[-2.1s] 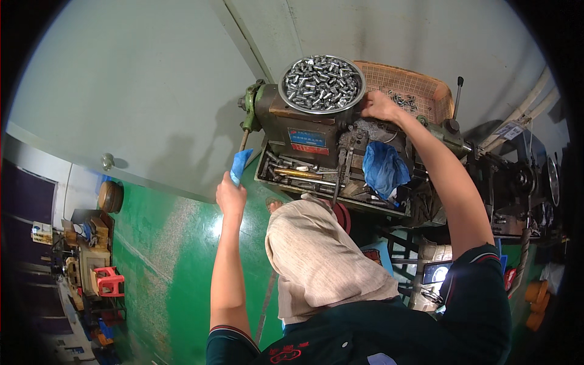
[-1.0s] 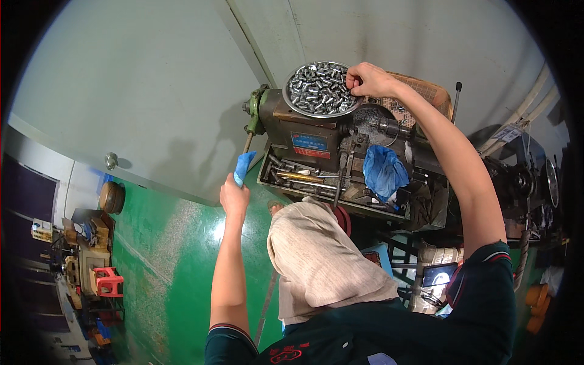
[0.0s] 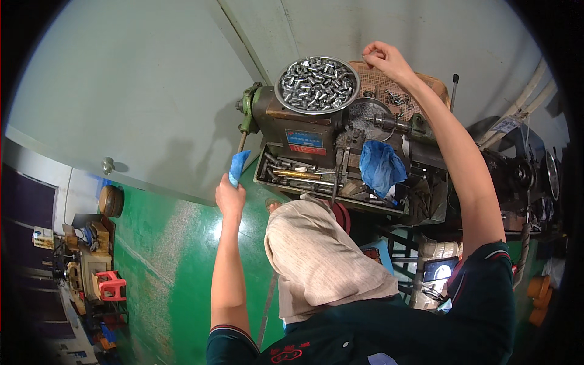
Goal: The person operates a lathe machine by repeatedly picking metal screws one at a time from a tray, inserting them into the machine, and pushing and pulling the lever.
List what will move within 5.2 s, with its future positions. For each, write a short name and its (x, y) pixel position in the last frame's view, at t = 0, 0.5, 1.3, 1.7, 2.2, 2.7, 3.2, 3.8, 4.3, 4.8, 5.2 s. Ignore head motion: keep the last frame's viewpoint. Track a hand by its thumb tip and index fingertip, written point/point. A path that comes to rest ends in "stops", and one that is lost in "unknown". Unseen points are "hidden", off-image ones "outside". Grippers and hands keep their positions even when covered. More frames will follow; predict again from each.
lever with blue-wrapped handle: (239, 158) (238, 158) (228, 159) (219, 157) (219, 157) (219, 157) (220, 157) (219, 155) (219, 157) (238, 159) (237, 158)
steel lever with black knob: (454, 94) (454, 94) (454, 94) (454, 94) (469, 129) (470, 142) (470, 143) (471, 136) (452, 89) stops
small metal screw: (363, 55) (359, 104) hidden hidden hidden hidden hidden hidden hidden hidden hidden
left hand: (237, 184)/(231, 180) (237, 184)/(231, 180) (217, 184)/(216, 177) (206, 181)/(207, 173) (207, 181)/(208, 174) (208, 181)/(208, 173) (208, 181)/(208, 172) (215, 174)/(209, 175) (212, 173)/(208, 175) (238, 180)/(233, 178) (236, 181)/(231, 178)
right hand: (365, 62)/(364, 59) (356, 116)/(359, 110) (353, 117)/(353, 110) (388, 87)/(390, 86) (478, 130)/(488, 133) (479, 149)/(489, 162) (477, 150)/(488, 162) (482, 143)/(491, 145) (358, 105)/(361, 100) (355, 114)/(358, 108) (358, 77)/(359, 74)

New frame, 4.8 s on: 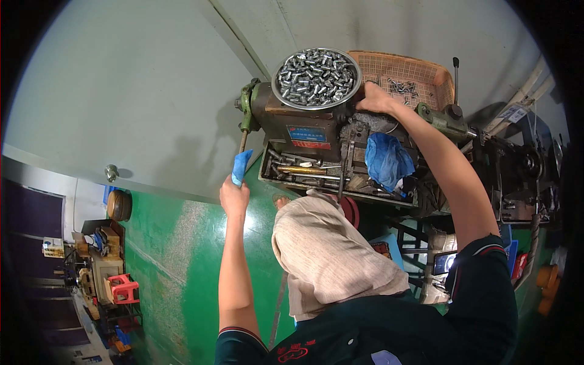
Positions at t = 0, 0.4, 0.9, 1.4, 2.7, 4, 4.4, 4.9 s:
lever with blue-wrapped handle: (241, 158) (240, 157) (240, 157) (239, 157) (222, 157) stops
steel lever with black knob: (456, 79) (456, 79) (456, 79) (456, 79) (456, 79) (479, 134) (479, 133) (470, 91)
small metal screw: hidden hidden (349, 62) (359, 93) hidden hidden hidden hidden
left hand: (242, 179)/(237, 178) (240, 180)/(235, 177) (240, 180)/(235, 178) (240, 181)/(234, 180) (213, 181)/(212, 174) stops
right hand: (358, 106)/(361, 99) (359, 67)/(360, 64) (353, 66)/(356, 62) (359, 105)/(361, 100) (429, 72)/(435, 72) (486, 139)/(496, 150) (486, 140)/(496, 150) (390, 92)/(391, 85)

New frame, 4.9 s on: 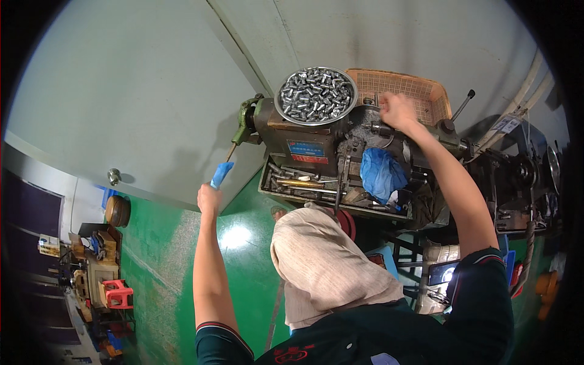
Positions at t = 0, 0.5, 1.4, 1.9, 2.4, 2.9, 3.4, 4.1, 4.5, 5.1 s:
lever with blue-wrapped handle: (224, 168) (239, 170) (243, 168) (244, 169) (243, 169) (243, 169) (244, 168) (240, 169) (224, 167) (225, 168)
steel lever with black knob: (463, 105) (463, 105) (463, 105) (463, 105) (463, 105) (463, 105) (463, 105) (463, 105) (463, 105) (470, 122)
small metal screw: hidden hidden hidden hidden (327, 80) (361, 104) hidden hidden hidden hidden
left hand: (216, 189)/(213, 185) (238, 192)/(233, 190) (243, 193)/(238, 189) (243, 193)/(238, 188) (243, 193)/(239, 190) (244, 192)/(239, 189) (244, 193)/(239, 190) (238, 193)/(232, 188) (215, 189)/(214, 185) (217, 189)/(215, 185)
right hand: (386, 109)/(387, 102) (356, 124)/(355, 117) (325, 77)/(331, 73) (325, 83)/(326, 82) (331, 79)/(328, 73) (363, 109)/(366, 105) (355, 125)/(356, 119) (354, 124)/(353, 119) (359, 114)/(358, 111) (475, 116)/(482, 118)

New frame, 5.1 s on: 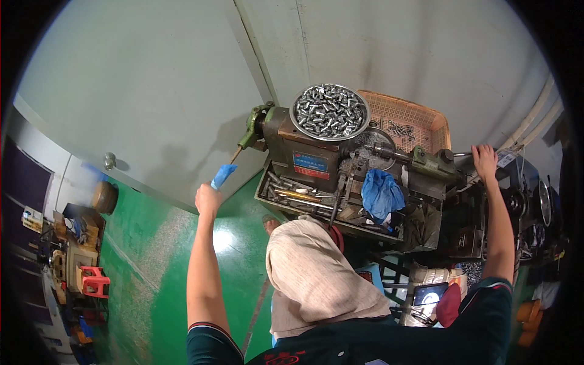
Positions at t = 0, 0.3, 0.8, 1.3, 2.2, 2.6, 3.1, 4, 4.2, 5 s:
lever with blue-wrapped handle: (225, 170) (227, 169) (227, 169) (227, 168) (225, 170) (233, 173) (246, 174) stops
steel lever with black knob: (468, 154) (467, 171) (467, 174) (468, 177) (456, 130) stops
small metal screw: hidden hidden hidden hidden hidden hidden hidden (330, 94) (335, 93) (367, 131)
left hand: (215, 190)/(213, 186) (215, 190)/(213, 183) (215, 189)/(214, 183) (216, 190)/(214, 188) (214, 191)/(214, 187) (225, 195)/(222, 190) (244, 197)/(238, 192) stops
right hand: (473, 148)/(479, 150) (478, 178)/(486, 188) (476, 182)/(484, 194) (474, 183)/(483, 193) (390, 132)/(391, 128) (358, 145)/(360, 134) (381, 112)/(384, 108) (335, 95)/(337, 93) (339, 92)/(339, 89) (364, 139)/(368, 134)

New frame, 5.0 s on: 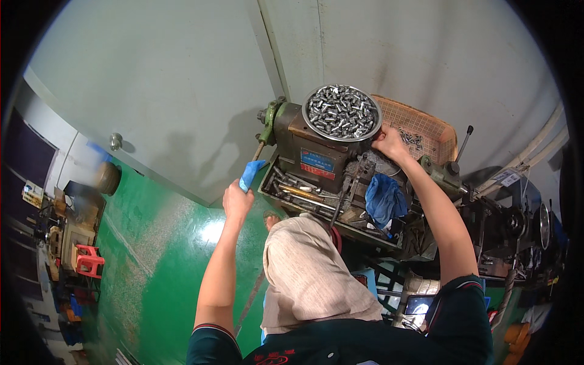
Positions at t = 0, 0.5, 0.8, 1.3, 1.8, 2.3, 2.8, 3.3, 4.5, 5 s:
lever with blue-wrapped handle: (252, 166) (253, 166) (253, 167) (243, 165) (232, 160) stops
steel lever with black knob: (464, 143) (464, 143) (464, 143) (464, 143) (464, 143) (474, 176) (472, 189) (471, 189) (471, 153) (471, 153)
left hand: (249, 189)/(242, 185) (249, 189)/(242, 185) (249, 189)/(243, 185) (236, 187)/(233, 182) (219, 181)/(219, 177) (220, 181)/(219, 176) (220, 180)/(220, 177) (220, 180)/(220, 177) (219, 181)/(219, 177) (224, 184)/(223, 180)
right hand: (373, 144)/(377, 138) (368, 150)/(372, 143) (368, 151)/(371, 143) (367, 150)/(369, 142) (401, 126)/(405, 124) (480, 176)/(486, 177) (478, 196)/(484, 206) (477, 196)/(484, 206) (439, 145)/(445, 138) (375, 147)/(379, 145)

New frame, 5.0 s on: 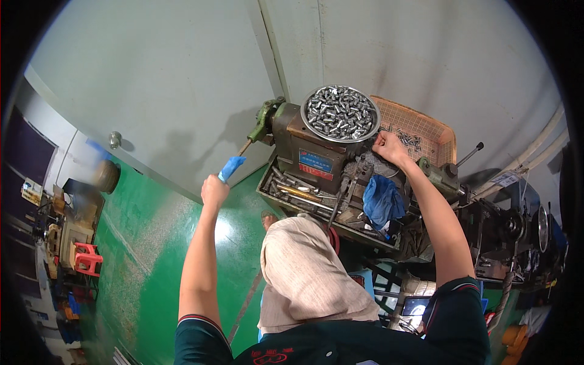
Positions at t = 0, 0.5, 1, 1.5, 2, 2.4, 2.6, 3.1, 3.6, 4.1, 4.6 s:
lever with blue-wrapped handle: (235, 162) (251, 166) (251, 166) (250, 166) (250, 166) (250, 166) (250, 166) (250, 166) (250, 166) (242, 165) (230, 160)
small metal screw: hidden hidden hidden hidden hidden (350, 98) (368, 83) (376, 133) hidden hidden hidden
left hand: (222, 183)/(221, 180) (247, 189)/(241, 184) (247, 189)/(241, 184) (246, 189)/(241, 184) (247, 189)/(241, 185) (247, 189)/(241, 184) (246, 189)/(241, 183) (246, 188)/(241, 185) (246, 189)/(241, 185) (234, 187)/(231, 180) (216, 181)/(217, 177)
right hand: (374, 148)/(378, 146) (367, 147)/(369, 142) (394, 121)/(398, 117) (341, 102)/(343, 93) (348, 99)/(350, 96) (349, 99)/(353, 94) (370, 86)/(373, 81) (376, 137)/(379, 135) (366, 149)/(369, 143) (366, 149)/(368, 142) (417, 126)/(421, 126)

